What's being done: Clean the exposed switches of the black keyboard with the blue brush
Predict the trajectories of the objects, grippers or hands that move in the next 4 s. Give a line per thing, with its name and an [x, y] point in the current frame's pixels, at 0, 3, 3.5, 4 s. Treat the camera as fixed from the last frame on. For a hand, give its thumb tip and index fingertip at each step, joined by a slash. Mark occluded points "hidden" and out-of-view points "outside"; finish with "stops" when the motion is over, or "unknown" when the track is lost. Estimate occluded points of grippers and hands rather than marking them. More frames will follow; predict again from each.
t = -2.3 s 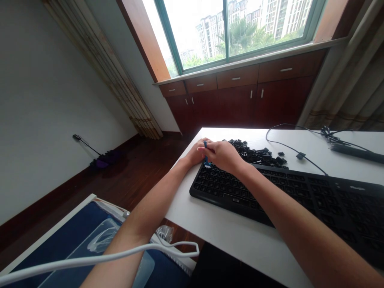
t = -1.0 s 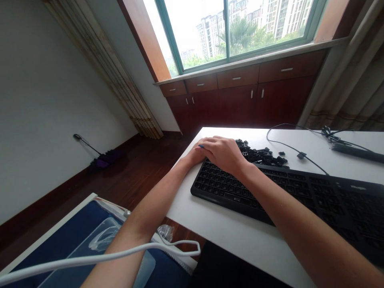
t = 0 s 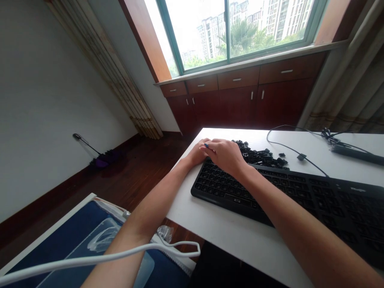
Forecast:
right hand: [202, 146]/[208, 153] [204, 145]/[209, 154] [201, 148]/[209, 157] [198, 152]/[205, 163]

